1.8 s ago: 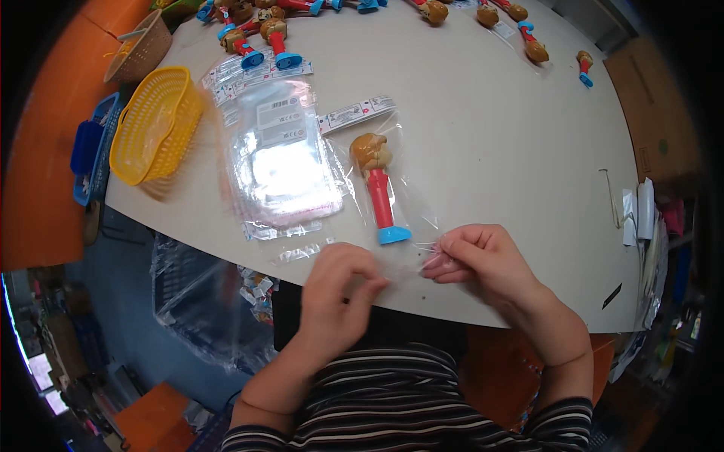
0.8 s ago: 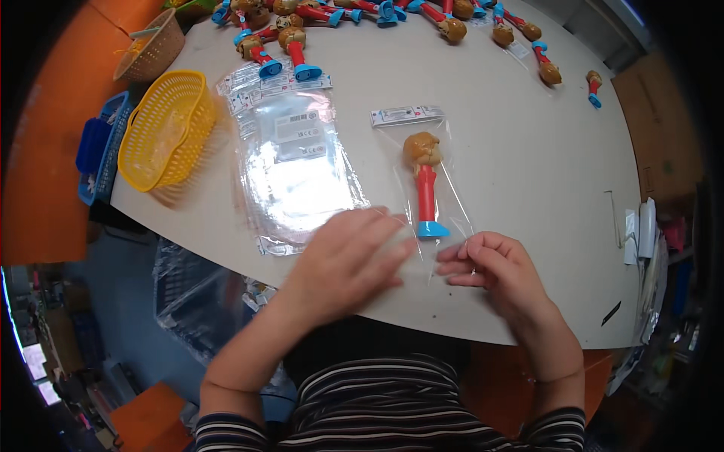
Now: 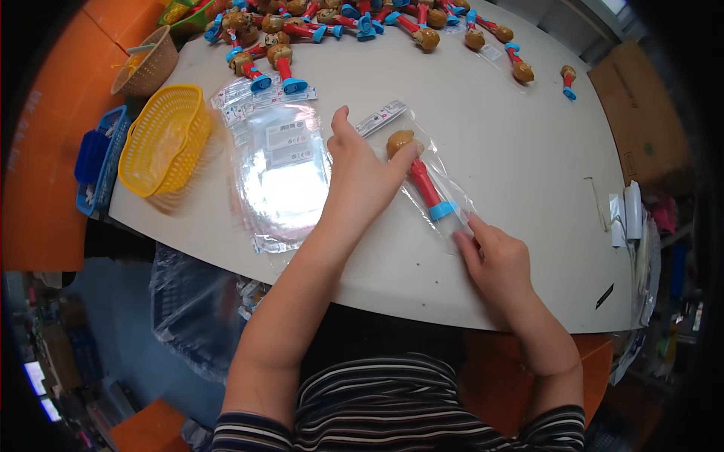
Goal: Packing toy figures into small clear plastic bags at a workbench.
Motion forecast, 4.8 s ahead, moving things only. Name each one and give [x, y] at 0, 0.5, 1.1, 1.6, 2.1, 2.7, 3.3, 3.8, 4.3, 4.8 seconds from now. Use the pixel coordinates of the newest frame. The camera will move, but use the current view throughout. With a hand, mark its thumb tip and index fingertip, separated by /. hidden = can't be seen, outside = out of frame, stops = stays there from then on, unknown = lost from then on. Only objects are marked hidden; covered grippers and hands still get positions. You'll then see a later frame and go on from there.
red and blue toy figure with brown head: [420, 175] [426, 168] [431, 164] [422, 176] [432, 159] [408, 165] [409, 173] [409, 174] [404, 187] [409, 191]
clear plastic bag with printed header: [420, 175] [423, 168] [416, 153] [407, 162] [427, 156] [405, 170] [407, 180] [407, 180] [402, 187] [405, 191]
left hand: [410, 154]/[345, 110] [424, 155]/[358, 119] [419, 151]/[399, 108] [358, 119]/[376, 99] [431, 150]/[446, 150] [381, 173]/[385, 166] [386, 241]/[391, 230] [389, 260]/[406, 246] [374, 272]/[379, 259] [375, 267]/[379, 256]
right hand: [465, 237]/[471, 218] [452, 220]/[458, 191] [456, 223]/[462, 193] [463, 222]/[460, 193] [468, 210]/[466, 183] [456, 219]/[450, 217] [457, 235]/[454, 235] [454, 238]/[446, 227] [450, 250]/[447, 245] [449, 255]/[453, 256]

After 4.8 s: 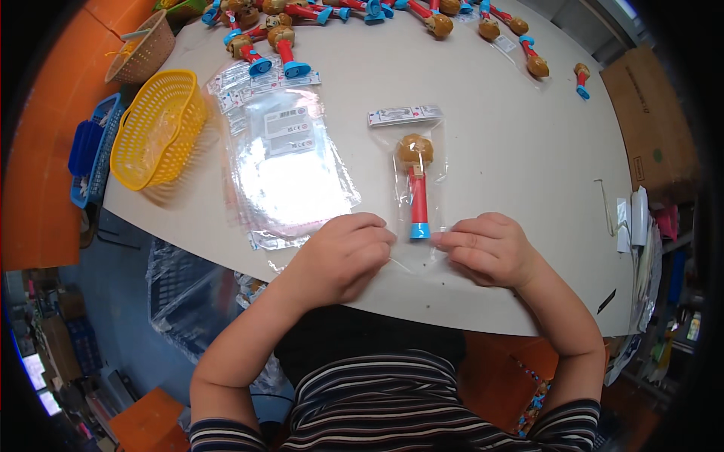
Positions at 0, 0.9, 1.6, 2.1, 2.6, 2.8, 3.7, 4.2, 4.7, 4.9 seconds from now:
red and blue toy figure with brown head: [417, 185] [424, 199] [428, 194] [452, 200] [190, 295] [228, 303] hidden hidden hidden hidden
clear plastic bag with printed header: [414, 185] [422, 194] [424, 187] [443, 190] [193, 293] [229, 301] hidden hidden hidden hidden
clear plastic bag with barcode label: [293, 162] [293, 162] [293, 162] [293, 162] [293, 162] [293, 162] [289, 145] [313, 142] [330, 157] [334, 156]
left hand: [379, 264]/[384, 254] [402, 271]/[404, 265] [403, 242]/[393, 234] [441, 230]/[419, 192] [204, 323]/[193, 326] [229, 311]/[224, 310] [325, 189]/[321, 181] [352, 191]/[342, 188] [360, 200]/[348, 191] [375, 209]/[359, 187]
right hand: [457, 254]/[462, 256] [468, 257]/[467, 253] [455, 245]/[470, 255] [472, 231]/[474, 236] [490, 214]/[482, 204] [475, 225]/[468, 220] [416, 198]/[404, 190] [364, 171]/[359, 195] [382, 171]/[379, 186] [377, 170]/[385, 188]

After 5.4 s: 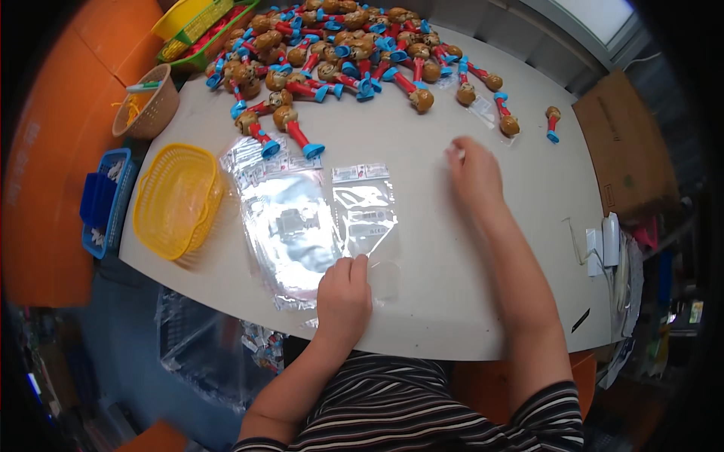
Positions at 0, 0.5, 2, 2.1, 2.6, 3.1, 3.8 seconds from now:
red and blue toy figure with brown head: [465, 82] [469, 97] [440, 251] [429, 247] [424, 249] [414, 241] [397, 229]
clear plastic bag with barcode label: [368, 232] [378, 218] [409, 212] [397, 213] [392, 223] stops
left hand: [358, 279]/[365, 261] [382, 273]/[387, 259] [434, 256]/[439, 244] [432, 255]/[437, 244] [428, 264]/[430, 255] [427, 276]/[430, 267] [416, 285]/[419, 272]
right hand: [451, 152]/[453, 146] [477, 105]/[464, 87] [443, 265]/[447, 251] [435, 274]/[440, 248] [443, 286]/[449, 263] [437, 284]/[447, 271] [429, 267]/[432, 240]

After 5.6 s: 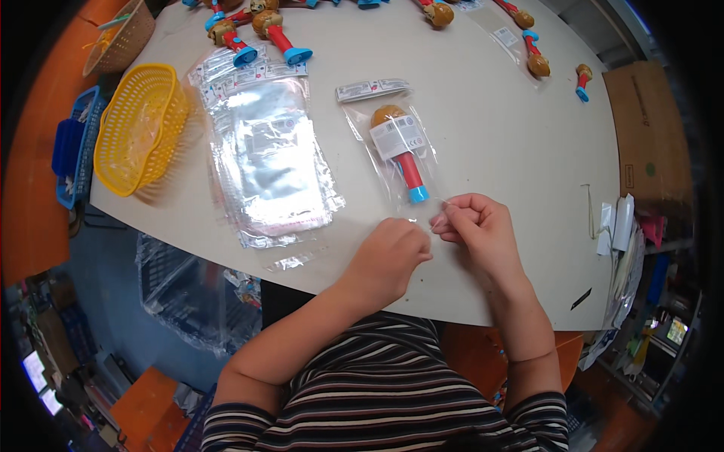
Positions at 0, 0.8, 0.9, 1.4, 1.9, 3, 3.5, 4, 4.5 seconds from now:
red and blue toy figure with brown head: [402, 154] [399, 147] [399, 147] [408, 148] [412, 149] [415, 164] [418, 168] [414, 172] [261, 255]
clear plastic bag with barcode label: [397, 150] [398, 147] [398, 147] [404, 148] [409, 149] [409, 155] [412, 154] [404, 158] [255, 243]
left hand: [417, 252]/[418, 246] [244, 168]/[248, 155] [347, 216]/[370, 197] [393, 239]/[416, 219] [405, 237]/[415, 222] [404, 236]/[409, 224] [399, 213]/[393, 214] [429, 211]/[390, 152] [280, 289]/[238, 238]
right hand: [447, 207]/[440, 209] [454, 215]/[450, 203] [460, 217]/[460, 197] [447, 218]/[444, 209] [448, 216]/[452, 208] [457, 224]/[461, 218] [451, 216]/[456, 221] [461, 210]/[473, 173] [396, 251]/[385, 209]

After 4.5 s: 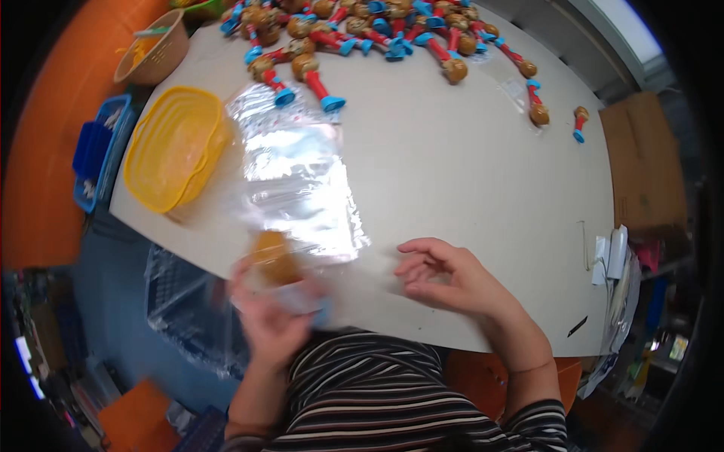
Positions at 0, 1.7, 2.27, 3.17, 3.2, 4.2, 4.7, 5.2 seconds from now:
red and blue toy figure with brown head: [442, 56] [442, 56] [442, 56] [506, 119] [507, 123] [439, 234] [427, 229] [423, 210]
clear plastic bag with barcode label: [514, 89] [394, 173] [354, 172] [352, 188] [353, 186] [361, 178] [383, 157] [389, 173]
left hand: [307, 314]/[268, 265] [381, 179]/[364, 156] [401, 229]/[389, 209] [380, 236]/[388, 228] [382, 237]/[390, 229] [392, 209]/[393, 200] [412, 206]/[415, 197] [435, 222]/[438, 213]
right hand: [412, 283]/[403, 247] [444, 218]/[432, 200] [394, 199]/[398, 214] [474, 113]/[497, 129] [473, 116]/[497, 137] [458, 259]/[459, 244] [444, 252]/[451, 235] [437, 242]/[446, 217]

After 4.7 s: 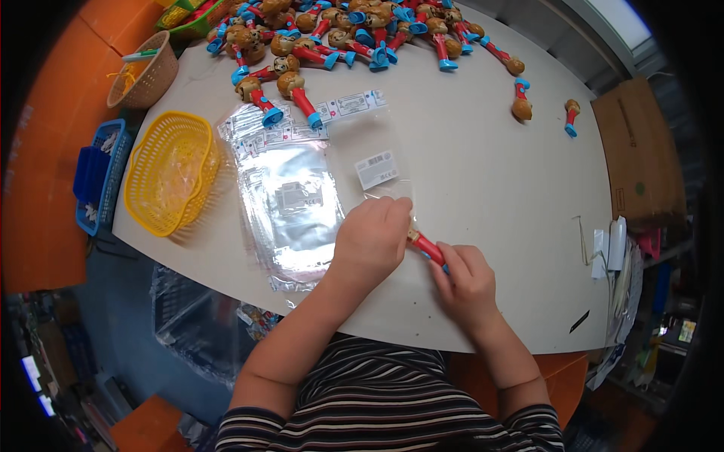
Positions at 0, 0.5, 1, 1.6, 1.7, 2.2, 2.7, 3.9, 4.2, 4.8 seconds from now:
red and blue toy figure with brown head: [417, 240] [413, 221] [402, 227] [383, 203] [381, 200] [376, 174] [369, 154] [389, 183] [393, 185] [403, 196]
clear plastic bag with barcode label: [374, 169] [380, 184] [372, 190] [355, 177] [354, 176] [371, 161] [358, 142] [380, 180] [384, 182] [399, 187]
left hand: [404, 217]/[405, 208] [427, 231]/[429, 222] [417, 245]/[419, 234] [404, 227]/[404, 219] [403, 227]/[403, 219] [409, 216]/[411, 206] [390, 192]/[388, 181] [415, 244]/[417, 237] [409, 248]/[412, 241] [404, 261]/[408, 251]
right hand: [438, 259]/[444, 243] [431, 249]/[437, 225] [433, 264]/[444, 244] [413, 242]/[431, 228] [411, 239]/[428, 226] [414, 229]/[418, 213] [411, 199]/[414, 178] [416, 218]/[434, 206] [407, 225]/[425, 213] [411, 240]/[424, 225]

